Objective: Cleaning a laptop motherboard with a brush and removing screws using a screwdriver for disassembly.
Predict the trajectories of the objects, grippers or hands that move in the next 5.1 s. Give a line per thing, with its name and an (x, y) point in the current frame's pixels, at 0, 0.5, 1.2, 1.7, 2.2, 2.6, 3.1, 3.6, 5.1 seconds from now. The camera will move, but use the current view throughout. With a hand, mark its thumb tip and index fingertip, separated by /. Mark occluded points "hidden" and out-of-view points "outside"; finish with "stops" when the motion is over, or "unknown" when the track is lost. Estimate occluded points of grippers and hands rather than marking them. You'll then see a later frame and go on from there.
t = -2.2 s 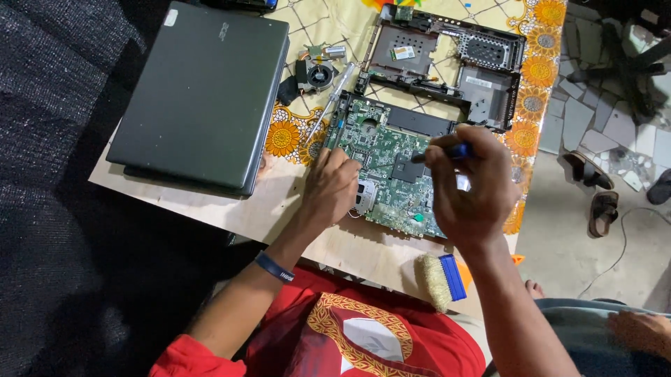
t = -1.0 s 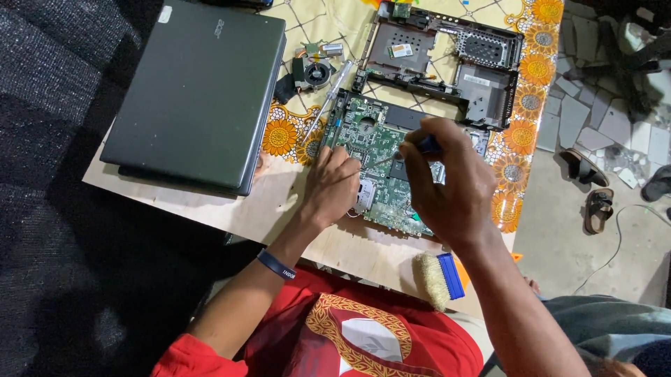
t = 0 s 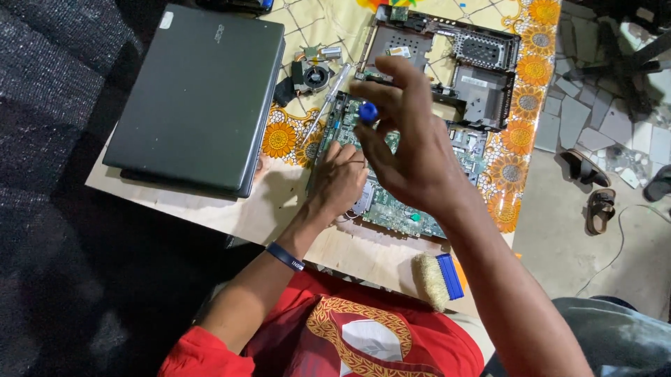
blue-handled screwdriver: (367, 119) (372, 116) (483, 138) (455, 142) (357, 135) (345, 136) (336, 139) (320, 115) (333, 101)
left hand: (363, 170)/(361, 166) (364, 167)/(360, 167) (357, 169)/(368, 167) (333, 155)/(334, 163) (294, 194)/(294, 192) (293, 197)/(292, 194) (293, 202)/(293, 199) (321, 144)/(327, 107) (345, 124)/(331, 116)
right hand: (361, 127)/(378, 75) (366, 116)/(360, 91) (520, 118)/(553, 99) (487, 132)/(517, 114) (366, 128)/(374, 108) (353, 127)/(360, 108) (342, 133)/(342, 115) (327, 113)/(312, 106) (320, 104)/(334, 86)

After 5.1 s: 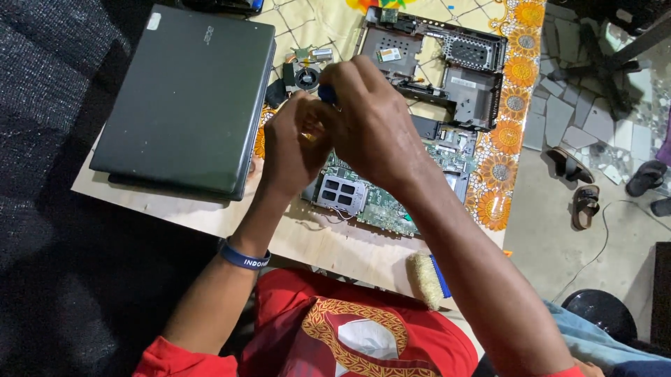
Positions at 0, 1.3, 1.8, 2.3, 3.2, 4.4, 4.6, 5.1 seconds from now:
blue-handled screwdriver: (328, 101) (333, 102) (330, 104) (334, 117) (386, 104) (401, 126) (404, 130) (398, 131)
left hand: (340, 124)/(326, 116) (342, 131)/(339, 125) (334, 135)/(337, 122) (321, 160)/(330, 163) (329, 164)/(333, 162) (328, 169)/(340, 164) (316, 173)/(336, 149) (328, 168)/(340, 162)
right hand: (316, 104)/(329, 86) (333, 119)/(320, 55) (335, 113)/(316, 71) (347, 113)/(295, 90) (404, 95)/(391, 60) (403, 108)/(407, 80) (408, 110)/(411, 84) (400, 110)/(409, 86)

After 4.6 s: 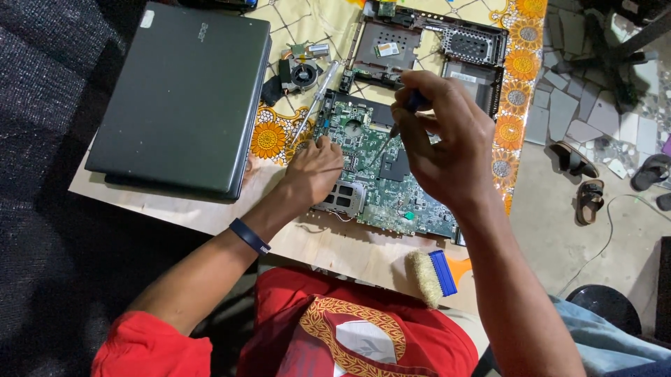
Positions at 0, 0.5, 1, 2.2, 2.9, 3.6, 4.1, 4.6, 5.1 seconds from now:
blue-handled screwdriver: (396, 129) (390, 130) (383, 122) (368, 115) (339, 113) (337, 83) (337, 89) (330, 85) (328, 87)
left hand: (313, 172)/(333, 147) (325, 167)/(336, 160) (322, 172)/(334, 171) (313, 160)/(322, 154) (275, 208)/(274, 204) (286, 202)/(279, 202) (339, 101)/(337, 69) (343, 109)/(329, 101) (348, 116)/(330, 102)
right hand: (400, 108)/(403, 82) (393, 109)/(401, 84) (388, 94)/(407, 74) (378, 86)/(392, 69) (342, 88)/(346, 71) (337, 75)/(340, 57) (349, 101)/(316, 74) (326, 90)/(325, 65) (319, 83)/(323, 70)

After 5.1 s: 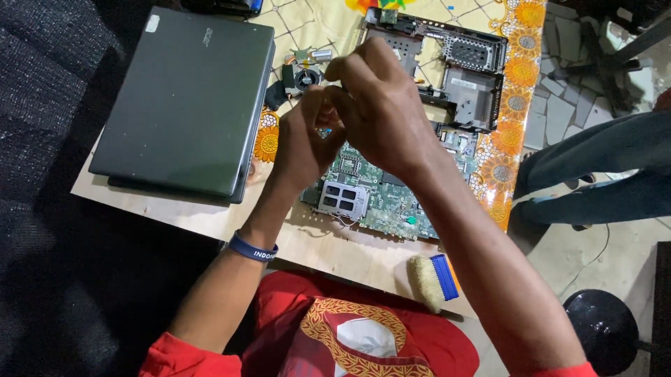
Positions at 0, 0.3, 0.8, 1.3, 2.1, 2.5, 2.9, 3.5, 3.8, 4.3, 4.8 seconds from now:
blue-handled screwdriver: (338, 92) (340, 88) (341, 88) (345, 89) (336, 106) (345, 103) (446, 111) (444, 195) (448, 192) (454, 176) (385, 167)
left hand: (356, 120)/(339, 106) (341, 122)/(344, 113) (345, 120)/(344, 109) (349, 117)/(345, 112) (336, 150)/(337, 153) (338, 148)/(338, 143) (336, 143)/(335, 148) (271, 209)/(268, 208) (265, 209)/(267, 208) stops
right hand: (330, 88)/(334, 75) (326, 98)/(334, 57) (319, 96)/(341, 44) (321, 95)/(343, 45) (319, 105)/(317, 80) (357, 94)/(344, 68) (494, 65)/(490, 34) (367, 178)/(360, 155) (361, 176)/(360, 152) (358, 177)/(361, 162) (356, 163)/(353, 155)

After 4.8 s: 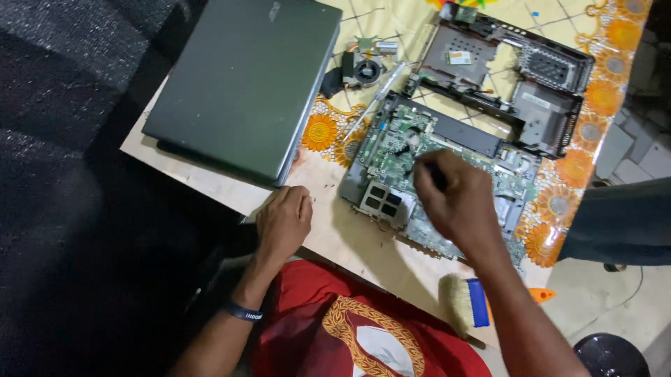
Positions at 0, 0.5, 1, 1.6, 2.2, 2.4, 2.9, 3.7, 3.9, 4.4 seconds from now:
blue-handled screwdriver: (437, 178) (404, 215) hidden hidden (528, 350) (512, 326) (471, 264) (399, 155) (399, 155) (331, 136)
small metal bracket: (413, 165) (368, 189) (365, 183) (471, 55) (459, 61) stops
left hand: (305, 199)/(305, 198) (303, 202)/(306, 190) (362, 168)/(364, 161) (456, 48)/(469, 52) (447, 44)/(446, 60) (407, 90)/(402, 106) (385, 198)/(367, 185) (337, 230)/(344, 216) (317, 201)/(321, 178) (320, 184)/(321, 147)
right hand: (414, 172)/(412, 162) (383, 197)/(375, 191) (386, 214)/(376, 193) (481, 338)/(482, 321) (504, 324)/(500, 322) (530, 282)/(531, 274) (552, 270)/(559, 254) (533, 294)/(549, 282) (536, 308)/(566, 317) (509, 296)/(564, 307)

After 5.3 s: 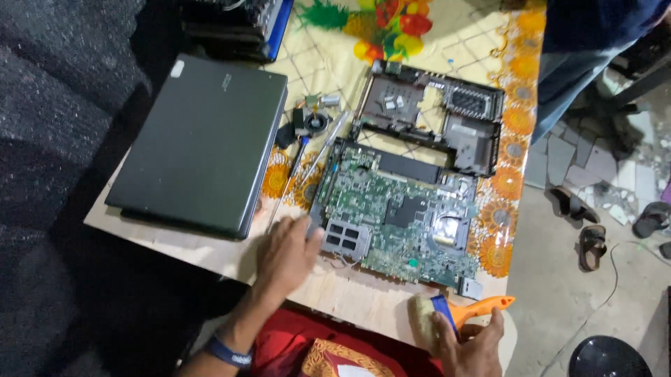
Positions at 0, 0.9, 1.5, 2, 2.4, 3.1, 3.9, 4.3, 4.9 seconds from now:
green laptop motherboard: (396, 220) (396, 220) (388, 219) (392, 223) (400, 226) (387, 239) (392, 227) (394, 214) (386, 206)
orange and blue brush: (451, 316) (491, 297) (401, 227) (510, 250) (504, 291) (495, 310) (488, 283) (482, 261) (473, 238)
left hand: (320, 233)/(310, 220) (339, 244)/(340, 236) (325, 260)/(322, 233) (337, 249)/(331, 238) (330, 262)/(335, 256) (311, 274)/(308, 264) (325, 248)/(322, 224) (329, 234)/(329, 220) (327, 222)/(321, 230)
right hand: (437, 311)/(499, 313) (487, 300)/(480, 291) (393, 240)/(399, 253) (497, 248)/(500, 250) (506, 292)/(498, 282) (493, 310)/(487, 297) (485, 281)/(482, 277) (483, 261)/(478, 272) (471, 241)/(469, 248)

